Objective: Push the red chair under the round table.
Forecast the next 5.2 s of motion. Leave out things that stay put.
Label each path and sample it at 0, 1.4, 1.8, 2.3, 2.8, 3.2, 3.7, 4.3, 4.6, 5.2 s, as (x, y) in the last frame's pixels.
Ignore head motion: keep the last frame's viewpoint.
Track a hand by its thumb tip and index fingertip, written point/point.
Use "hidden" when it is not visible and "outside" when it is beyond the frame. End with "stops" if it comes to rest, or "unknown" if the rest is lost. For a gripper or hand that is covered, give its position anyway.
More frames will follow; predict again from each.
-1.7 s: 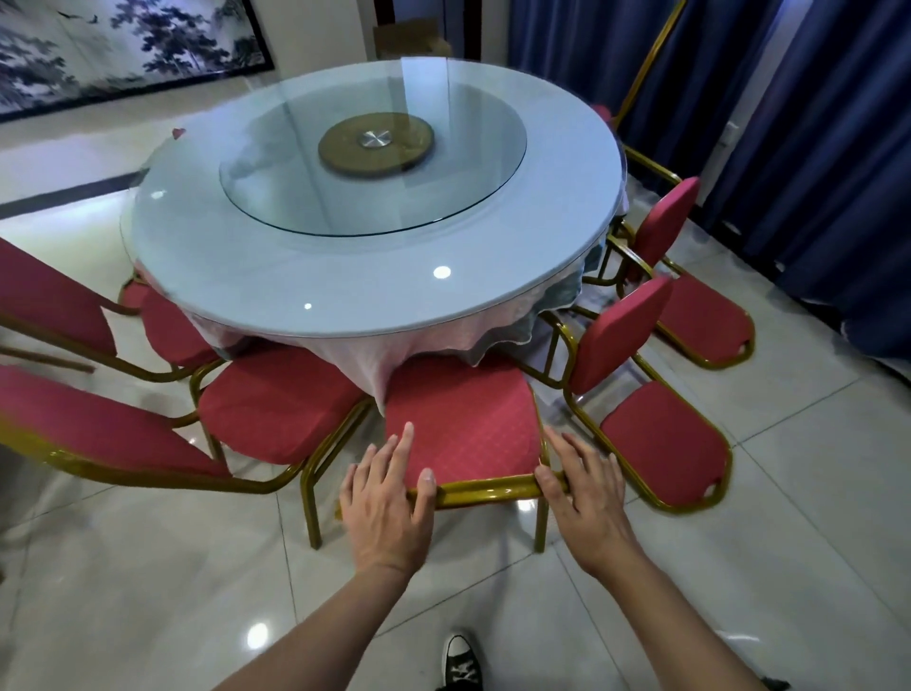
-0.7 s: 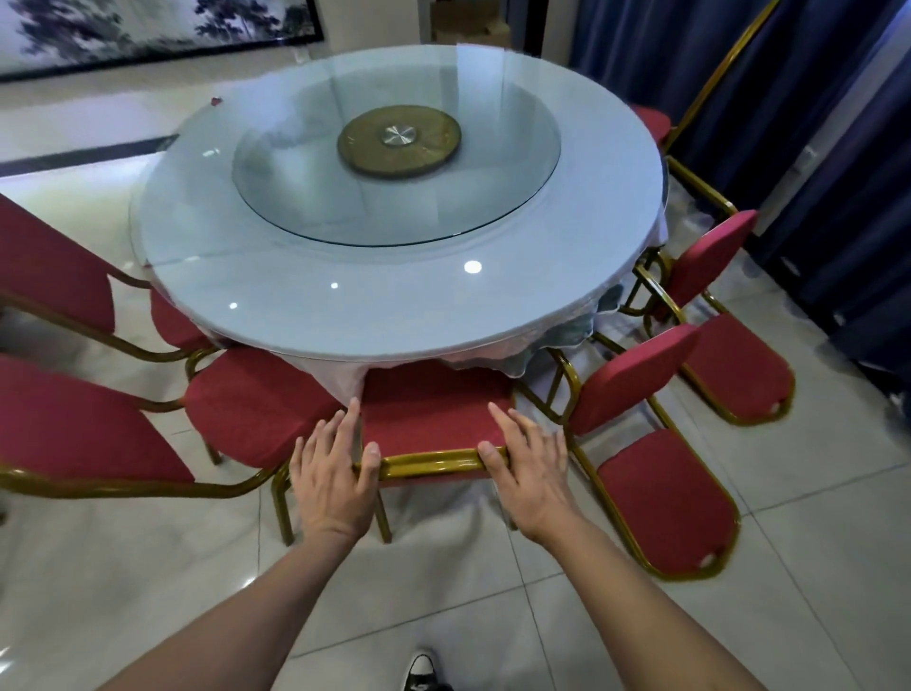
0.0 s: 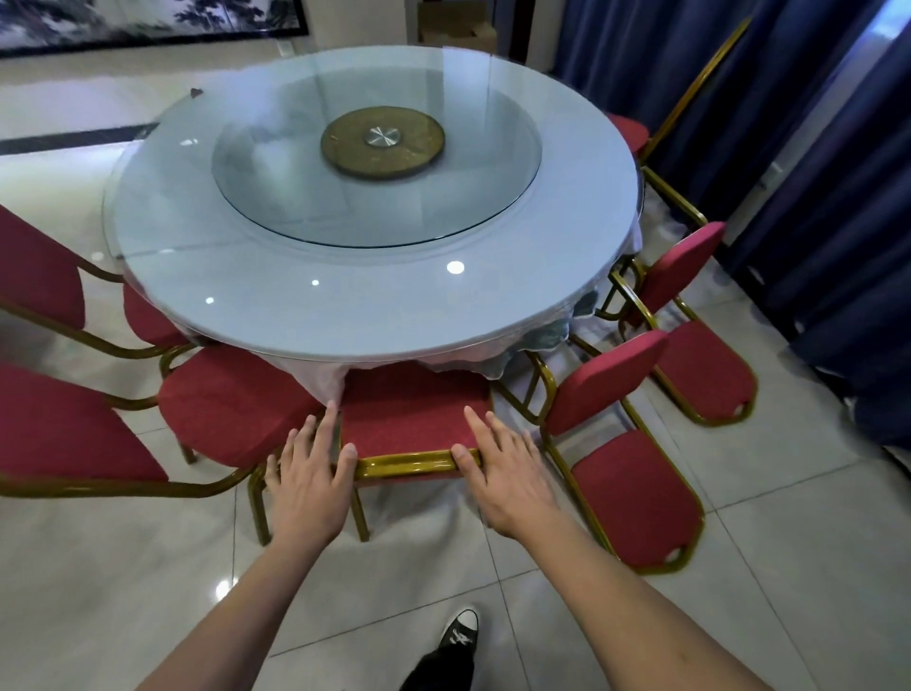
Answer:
red chair with gold frame: (413, 425) (392, 435) stops
left hand: (343, 442)/(330, 404) outside outside/(895, 279) outside/(871, 191) outside/(887, 197) outside outside/(906, 356) (752, 488)/(722, 471) (696, 504)/(671, 489) (648, 528)/(624, 517)
right hand: (460, 443)/(471, 404) outside outside outside outside outside outside/(903, 294) (756, 442)/(741, 416) (708, 470)/(697, 447) (682, 502)/(676, 475)

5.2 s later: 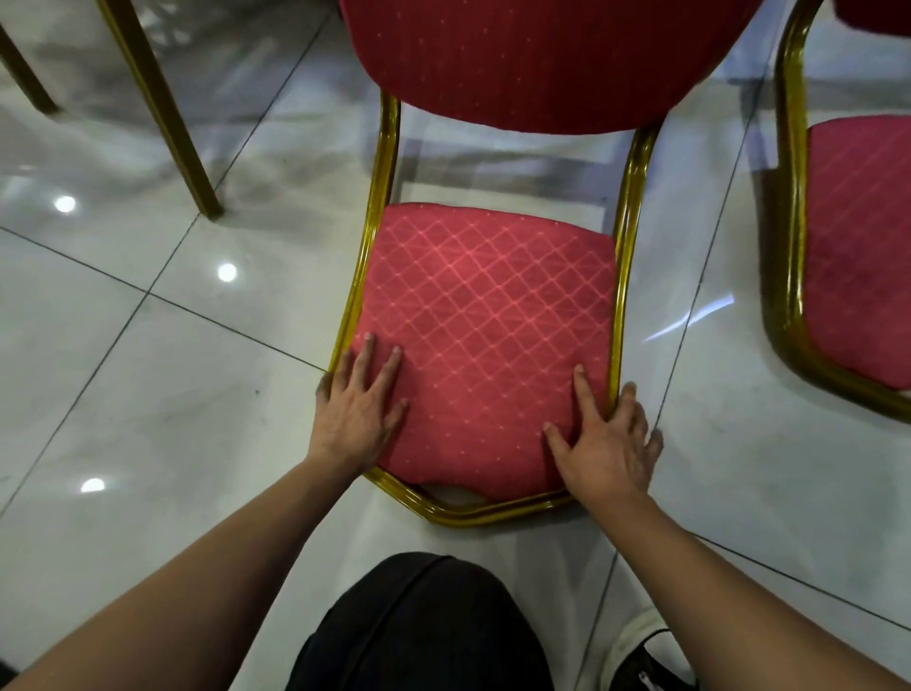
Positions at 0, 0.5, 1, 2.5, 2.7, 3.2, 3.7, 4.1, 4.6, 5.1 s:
red chair with gold frame: (505, 207) (505, 207) (505, 207) hidden hidden hidden hidden hidden outside outside
left hand: (411, 394)/(392, 345) (410, 417)/(382, 347) (377, 496)/(328, 376) unknown
right hand: (546, 419)/(587, 365) (540, 418)/(590, 365) (622, 468)/(686, 386) unknown

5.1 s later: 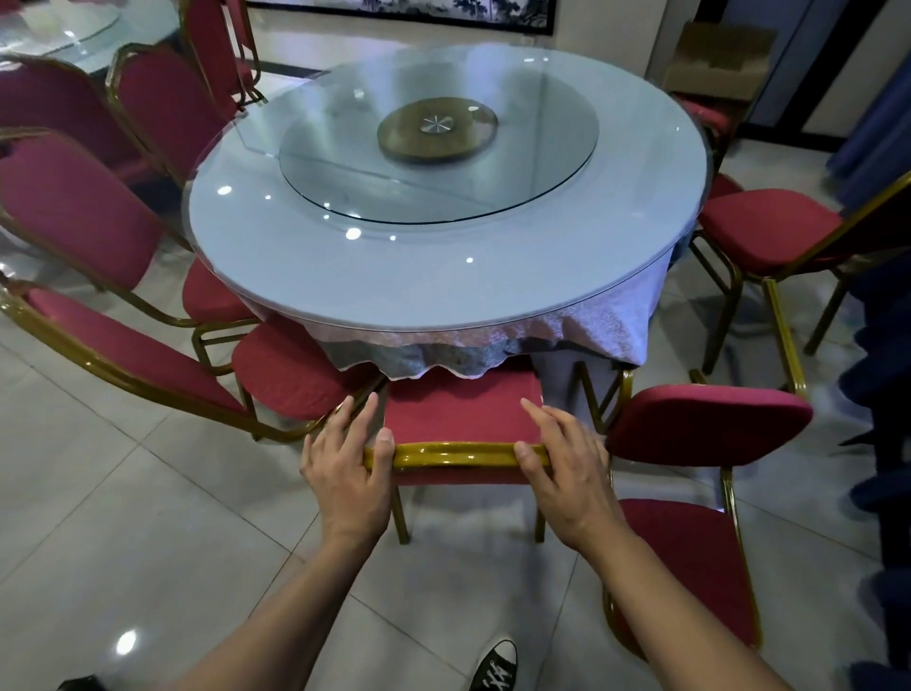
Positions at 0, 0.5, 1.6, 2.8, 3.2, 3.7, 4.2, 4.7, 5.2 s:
red chair with gold frame: (461, 425) (469, 424) (434, 404) stops
left hand: (379, 430)/(373, 397) (393, 428)/(388, 399) (554, 394)/(535, 354) (907, 535)/(846, 489) (791, 572)/(763, 536) (715, 588)/(697, 559) (676, 592)/(659, 563) (658, 603)/(640, 570) (668, 611)/(643, 572)
right hand: (524, 442)/(526, 403) (536, 437)/(535, 399) (674, 431)/(658, 384) outside outside/(906, 527) (804, 604)/(804, 576) (739, 598)/(748, 574) (728, 609)/(741, 584) (733, 610)/(749, 585)

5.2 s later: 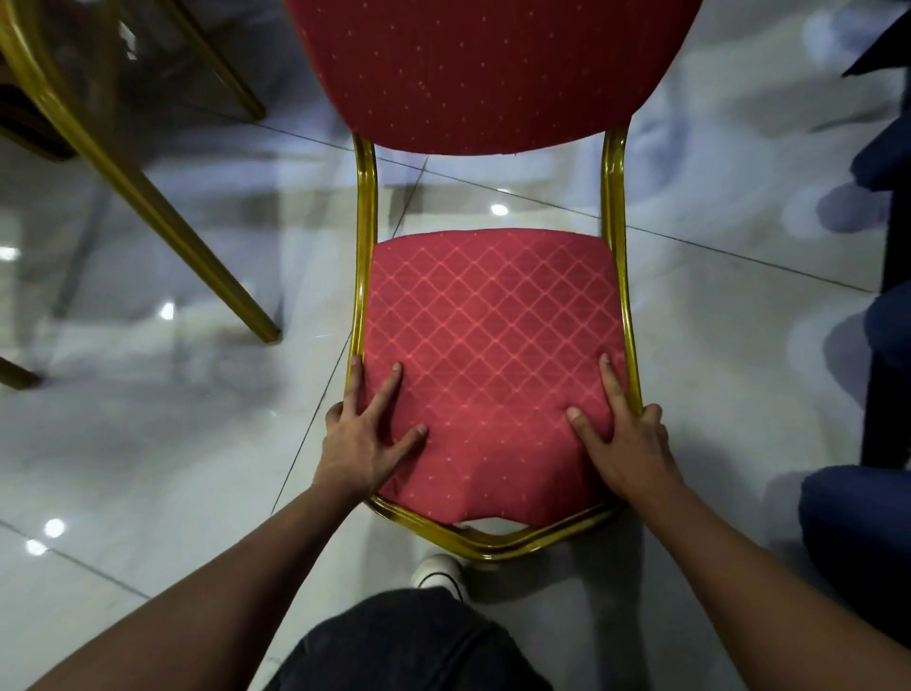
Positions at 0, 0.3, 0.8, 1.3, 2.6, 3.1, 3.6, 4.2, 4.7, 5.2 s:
red chair with gold frame: (494, 221) (495, 194) (525, 112) outside outside outside outside outside outside outside
left hand: (428, 430)/(396, 364) (409, 439)/(365, 351) (225, 655)/(165, 386) unknown
right hand: (572, 408)/(611, 356) (619, 398)/(669, 331) outside unknown

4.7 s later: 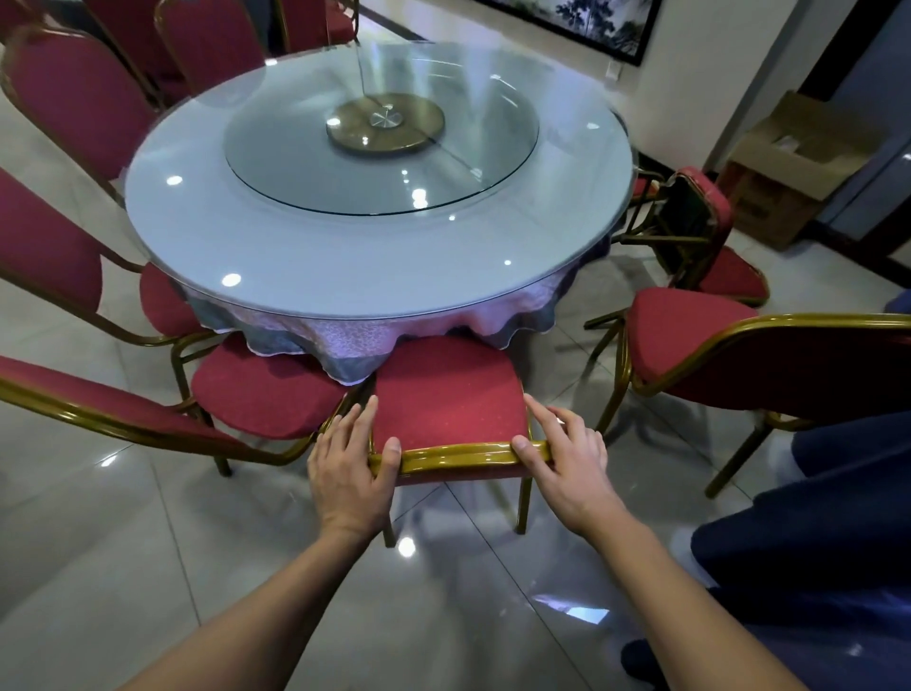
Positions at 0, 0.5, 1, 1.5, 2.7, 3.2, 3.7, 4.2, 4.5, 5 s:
red chair with gold frame: (450, 417) (446, 401) (444, 402) (465, 435) (465, 435) hidden hidden hidden hidden hidden
red chair with gold frame: (719, 353) (719, 353) (719, 353) (719, 353) (719, 353) (706, 367) (703, 368) (689, 363) (664, 359) (634, 361)
left hand: (389, 437)/(374, 401) (389, 394)/(370, 361) (390, 401)/(375, 373) (408, 391)/(401, 390) outside/(882, 259) (887, 311)/(856, 306) (883, 309)/(852, 311) (904, 309)/(859, 317) (878, 316)/(848, 319) (878, 313)/(833, 317)
right hand: (526, 436)/(527, 396) (516, 391)/(523, 355) (517, 397)/(525, 364) (543, 384)/(538, 368) outside outside outside outside outside/(905, 327) outside/(879, 309)

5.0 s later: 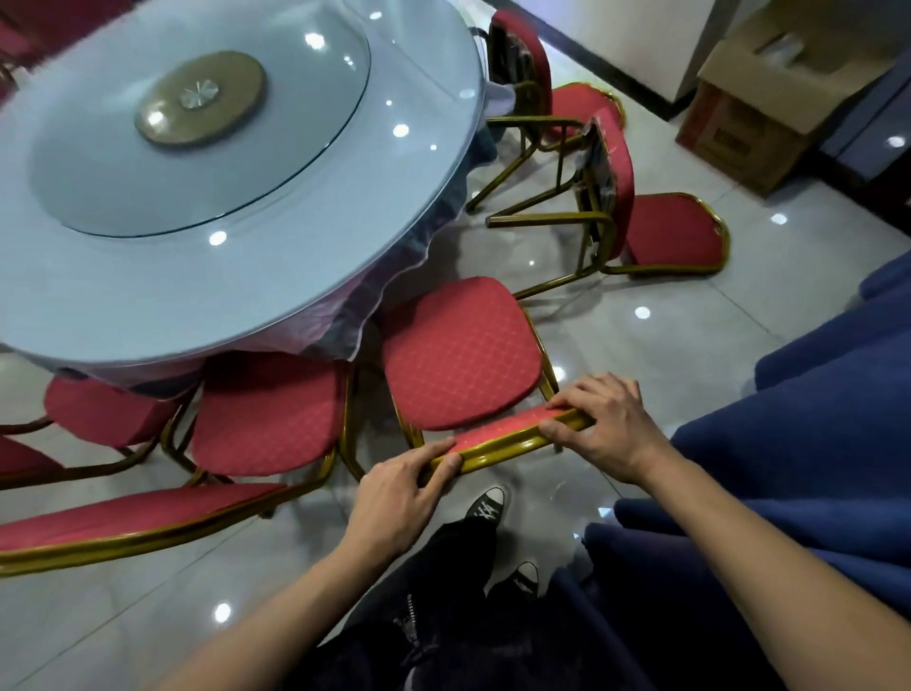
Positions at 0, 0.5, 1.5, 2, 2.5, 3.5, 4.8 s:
red chair with gold frame: (467, 378) (450, 373) (453, 373) (445, 351) (438, 336) (429, 318) (644, 69)
left hand: (455, 456)/(456, 435) (446, 449)/(447, 433) (462, 441)/(448, 436) (449, 403)/(429, 400) (434, 365)/(404, 359) (422, 352)/(422, 352) outside
right hand: (544, 420)/(549, 412) (527, 403)/(534, 396) (540, 397)/(540, 385) (524, 357)/(531, 357) (504, 320)/(513, 324) (504, 291)/(497, 299) outside

